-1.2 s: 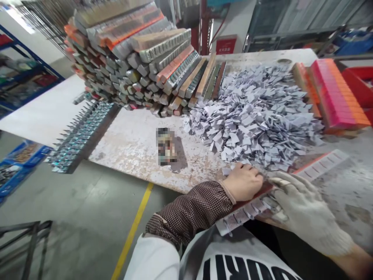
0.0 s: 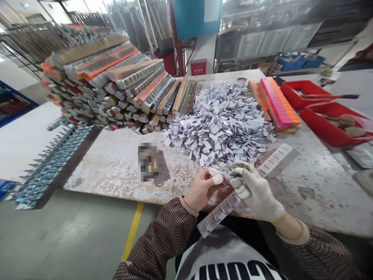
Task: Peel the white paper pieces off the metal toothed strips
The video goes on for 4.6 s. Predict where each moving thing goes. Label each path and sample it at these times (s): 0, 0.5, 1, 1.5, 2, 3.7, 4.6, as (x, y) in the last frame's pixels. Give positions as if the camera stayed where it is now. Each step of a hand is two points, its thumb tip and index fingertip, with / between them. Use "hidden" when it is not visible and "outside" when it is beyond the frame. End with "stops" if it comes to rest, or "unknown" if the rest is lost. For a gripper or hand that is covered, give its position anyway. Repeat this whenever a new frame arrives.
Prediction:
long toothed strip with orange edge: (245, 187) (245, 188) (242, 189) (237, 195) stops
small white paper piece: hidden hidden hidden hidden hidden (250, 186) (243, 189)
left hand: (225, 178)/(218, 176) (229, 201)/(225, 195) (228, 211)/(227, 202) (205, 183)/(204, 178) (202, 178)/(210, 174) (234, 199)/(228, 201) (233, 212)/(229, 203)
right hand: (232, 180)/(231, 174) (258, 181)/(256, 183) (252, 186)/(247, 184) (242, 192)/(242, 196) (259, 187)/(252, 182) (262, 187)/(258, 186) (249, 192)/(248, 185)

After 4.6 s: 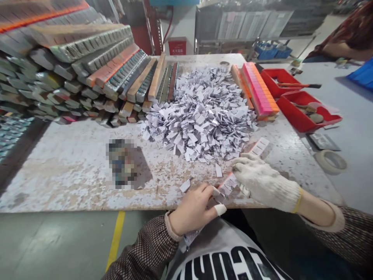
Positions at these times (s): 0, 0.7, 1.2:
small white paper piece: (231, 183) (227, 190) hidden
left hand: (223, 209)/(218, 200) (223, 209)/(219, 200) (207, 168)/(211, 166)
right hand: (236, 186)/(235, 178) (232, 182)/(233, 179) (240, 174)/(238, 176)

